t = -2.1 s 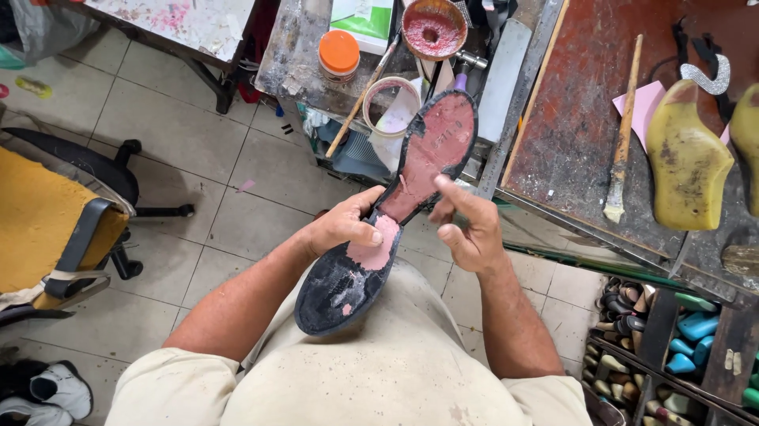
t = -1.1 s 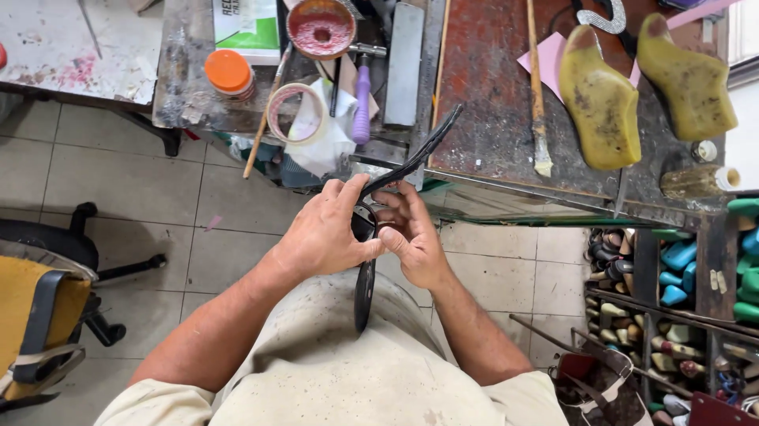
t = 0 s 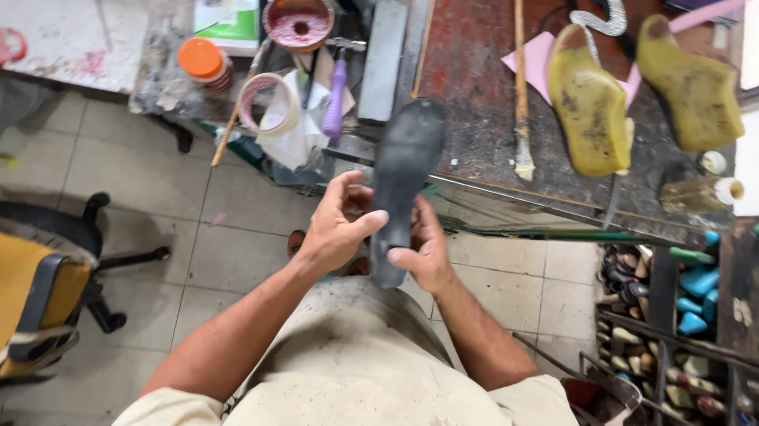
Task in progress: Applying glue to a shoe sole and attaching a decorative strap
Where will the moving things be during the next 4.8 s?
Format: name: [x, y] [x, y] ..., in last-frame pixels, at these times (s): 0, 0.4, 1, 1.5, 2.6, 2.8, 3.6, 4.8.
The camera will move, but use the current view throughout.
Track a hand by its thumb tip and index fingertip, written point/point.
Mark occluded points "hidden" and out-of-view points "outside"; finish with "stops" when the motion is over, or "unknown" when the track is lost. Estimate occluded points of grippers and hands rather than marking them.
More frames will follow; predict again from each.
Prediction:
black shoe sole with pink underside: [400, 189] [353, 179] [373, 160] [376, 173] [370, 164] [362, 157] [377, 162] [376, 166]
yellow shoe last with brown toe: [589, 104] [589, 104] [620, 65] [448, 52] [404, 166] [397, 169] [404, 195] [406, 201]
left hand: [382, 217]/[359, 175] [363, 200]/[354, 167] [374, 177]/[371, 158] [383, 187]/[369, 161] [398, 170]/[380, 138] [397, 181]/[380, 146] [400, 202]/[395, 168] [401, 205]/[394, 172]
right hand: [386, 259]/[404, 191] [431, 182]/[463, 154] [612, 91]/[622, 67] [455, 75]/[475, 55] [430, 237]/[448, 184] [410, 247]/[432, 197] [568, 117]/[599, 106] [597, 18]/[610, 3]

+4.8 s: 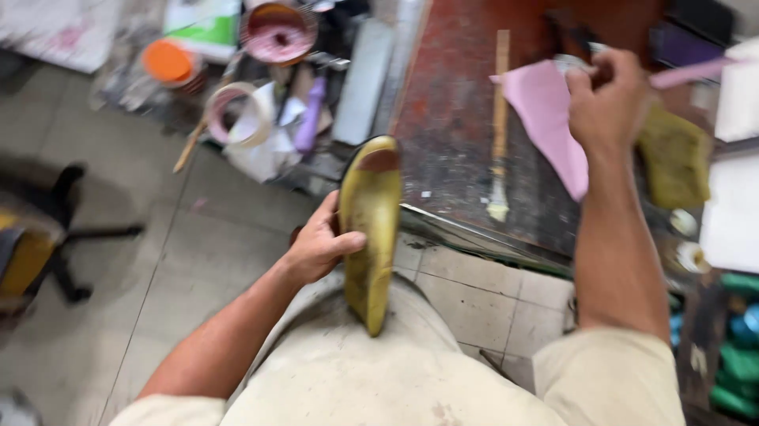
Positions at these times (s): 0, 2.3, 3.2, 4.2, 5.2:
black shoe sole with pink underside: [343, 195] [259, 233] [157, 259] [201, 253] [225, 244]
yellow shoe last with brown toe: [371, 231] [442, 111] stops
black strap with zigzag rhinestone band: [578, 59] [563, 155] [298, 256] [315, 254] [340, 249]
left hand: [361, 240]/[362, 200] [307, 244]/[276, 205] [213, 260]/[174, 213] [263, 253]/[237, 212] [286, 246]/[268, 219]
right hand: [580, 72]/[594, 60] [518, 185]/[496, 168] [291, 261]/[278, 228] [312, 257]/[313, 239] [329, 237]/[333, 222]

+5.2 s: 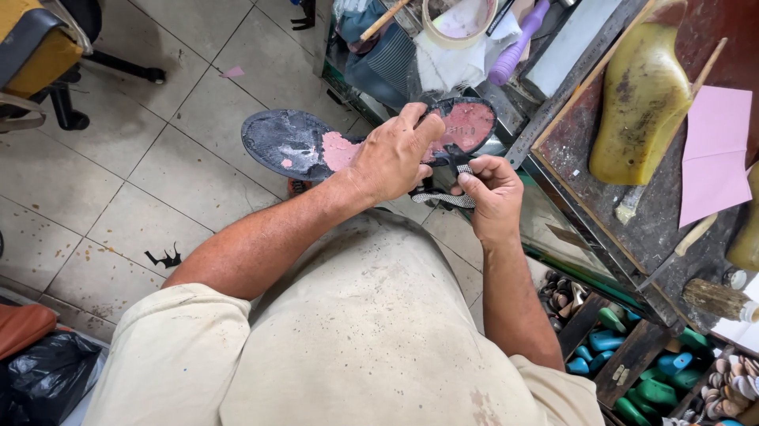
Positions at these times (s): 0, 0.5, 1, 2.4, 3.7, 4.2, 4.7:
black shoe sole with pink underside: [368, 144] [366, 148] [367, 153] [414, 174] [395, 174] [409, 194] [374, 169]
black strap with zigzag rhinestone band: [453, 192] [444, 193] [440, 199] [456, 171] [430, 158] [432, 271] [422, 262]
left hand: [425, 172]/[433, 138] [429, 171]/[431, 153] [433, 177]/[447, 150] [429, 145]/[434, 133] [382, 132]/[416, 133] [413, 258]/[433, 243] [411, 247]/[428, 244]
right hand: [461, 178]/[473, 165] [463, 173]/[474, 166] [459, 175]/[468, 172] [477, 192]/[496, 158] [487, 163]/[506, 149] [498, 220]/[511, 203] [489, 215]/[506, 194]

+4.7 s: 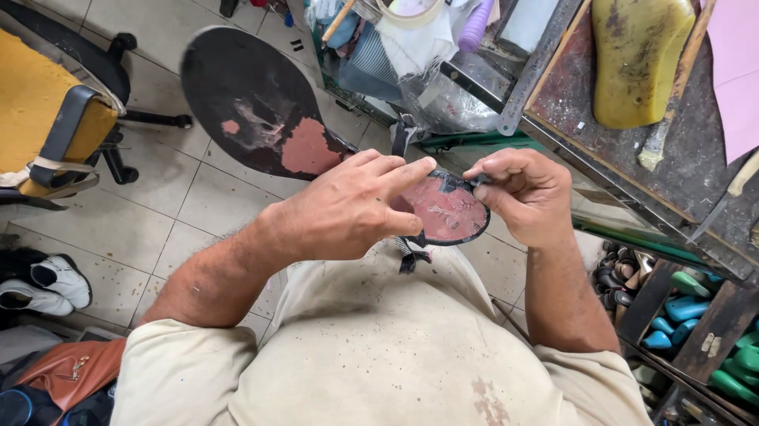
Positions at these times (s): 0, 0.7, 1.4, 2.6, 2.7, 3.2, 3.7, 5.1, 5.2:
black shoe sole with pink underside: [344, 163] [341, 168] [355, 169] [367, 158] [365, 161] [367, 167] [369, 165] [328, 177] [327, 180]
black strap with zigzag rhinestone band: [412, 246] [397, 247] [402, 232] [368, 143] [368, 145] [371, 149] [372, 148] [430, 190] [428, 193]
left hand: [397, 234]/[409, 227] [389, 234]/[405, 224] [402, 210]/[404, 190] [336, 136]/[350, 100] [335, 140]/[353, 98] [339, 146]/[360, 103] [340, 144]/[357, 107] [383, 245]/[392, 238] [384, 245]/[393, 239]
right hand: [477, 188]/[488, 163] [452, 188]/[457, 163] [499, 169]/[513, 107] [394, 143]/[409, 124] [395, 141]/[409, 124] [419, 130]/[427, 120] [415, 142]/[425, 120] [441, 189]/[440, 182] [439, 191]/[437, 186]

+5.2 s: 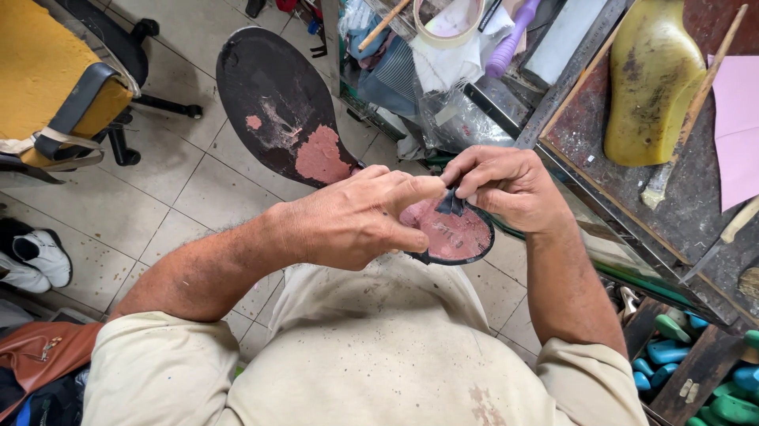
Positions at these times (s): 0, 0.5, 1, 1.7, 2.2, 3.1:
black shoe sole with pink underside: [353, 178] [375, 157] [374, 144] [390, 154] [408, 171] [388, 185]
black strap with zigzag rhinestone band: [451, 201] [417, 224] [374, 155] [391, 157] [416, 174] [405, 180]
left hand: [401, 248]/[412, 242] [382, 204]/[390, 181] [338, 129]/[354, 88] [357, 132]/[371, 101] [396, 149]/[399, 133] [389, 159]/[401, 139]
right hand: [462, 200]/[459, 195] [496, 164]/[459, 117] [424, 147]/[436, 114] [434, 129]/[446, 111] [425, 159]/[440, 124] [432, 157]/[444, 146]

